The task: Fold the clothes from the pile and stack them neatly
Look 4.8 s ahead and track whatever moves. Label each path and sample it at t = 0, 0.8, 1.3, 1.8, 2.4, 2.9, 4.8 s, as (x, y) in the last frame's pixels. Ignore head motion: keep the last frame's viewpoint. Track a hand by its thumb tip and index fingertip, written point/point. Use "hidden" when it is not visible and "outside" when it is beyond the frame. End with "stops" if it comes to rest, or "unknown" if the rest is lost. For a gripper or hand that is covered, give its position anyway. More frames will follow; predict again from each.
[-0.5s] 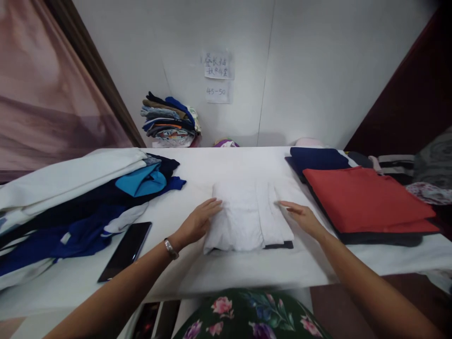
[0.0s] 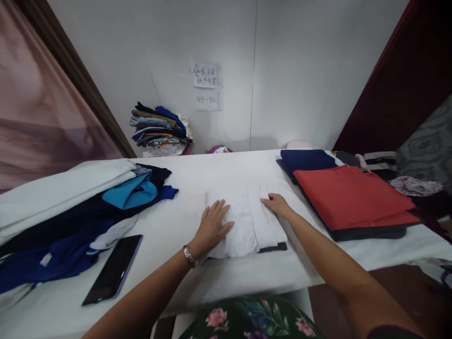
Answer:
white printed sweatshirt with dark trim: (244, 220) (243, 221) (243, 220) (238, 221) (229, 224) (208, 233) (223, 219)
left hand: (230, 221)/(229, 206) (228, 214)/(223, 202) (221, 209)/(216, 200) (217, 200)/(221, 208) (210, 207)/(213, 210) (188, 223)/(190, 224) unknown
right hand: (262, 199)/(268, 204) (257, 206)/(255, 196) (264, 206)/(262, 197) (264, 210)/(270, 198) (255, 212)/(261, 195) (266, 255)/(259, 256) (253, 219)/(246, 208)

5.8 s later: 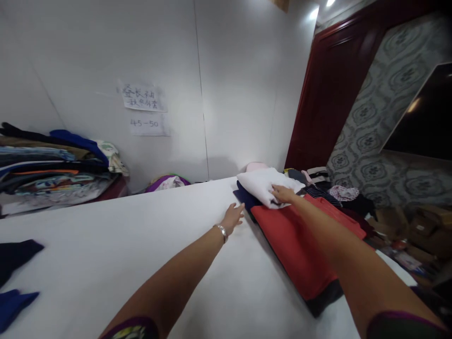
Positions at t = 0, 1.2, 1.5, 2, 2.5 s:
left hand: (246, 203)/(238, 202) (222, 262)/(228, 253) stops
right hand: (269, 190)/(271, 186) (258, 190)/(252, 184) (250, 190)/(253, 181) (292, 195)/(284, 187) (288, 193)/(282, 188)

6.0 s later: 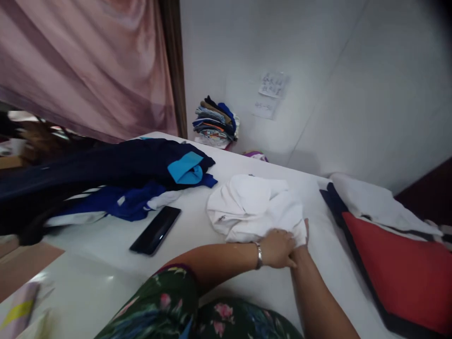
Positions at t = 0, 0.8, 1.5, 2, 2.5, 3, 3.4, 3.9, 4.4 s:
white zip jacket with denim hem: (256, 209) (233, 216) (237, 233) (285, 219) (274, 222) (265, 221) (266, 220) (263, 223) (257, 235)
left hand: (297, 263)/(296, 254) (219, 204)/(215, 191) (224, 214)/(226, 210) (275, 163)/(275, 162) (245, 210)/(245, 203) (215, 227)/(209, 214) (231, 257)/(228, 226) (217, 231)/(219, 231) (214, 262)/(215, 250)
right hand: (306, 217)/(288, 212) (237, 275)/(227, 262) (259, 229)/(264, 213) (328, 221)/(335, 212) (325, 225)/(332, 224) (308, 219)/(314, 217) (278, 229)/(280, 211) (285, 230)/(286, 227) (305, 265)/(308, 248)

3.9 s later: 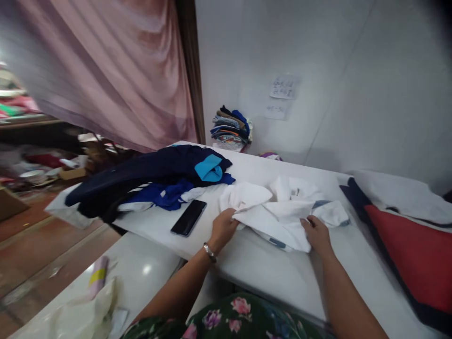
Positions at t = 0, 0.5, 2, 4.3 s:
white zip jacket with denim hem: (279, 213) (274, 221) (279, 205) (273, 240)
left hand: (238, 217)/(239, 218) (237, 241)/(237, 232) (239, 216)/(228, 193) (224, 214)/(225, 211)
right hand: (301, 220)/(302, 218) (320, 248)/(324, 235) (298, 205)/(297, 207) (319, 280)/(329, 295)

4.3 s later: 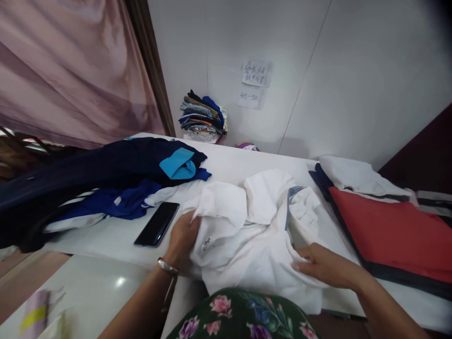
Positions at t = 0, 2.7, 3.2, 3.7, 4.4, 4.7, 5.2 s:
white zip jacket with denim hem: (251, 235) (264, 152) (270, 170) (274, 181) (260, 203) stops
left hand: (197, 216)/(200, 212) (183, 148)/(185, 145) unknown

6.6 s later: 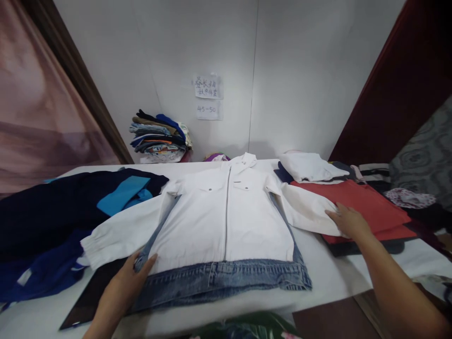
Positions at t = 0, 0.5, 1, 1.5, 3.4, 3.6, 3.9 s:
white zip jacket with denim hem: (226, 224) (225, 225) (222, 229) (226, 225) (212, 221) stops
left hand: (155, 253)/(144, 255) (160, 244)/(151, 238) unknown
right hand: (327, 209)/(334, 204) (356, 159)/(356, 153) (238, 229)/(230, 210) (294, 246)/(296, 232) (242, 266)/(235, 251) (239, 286)/(233, 260) (238, 286)/(230, 270)

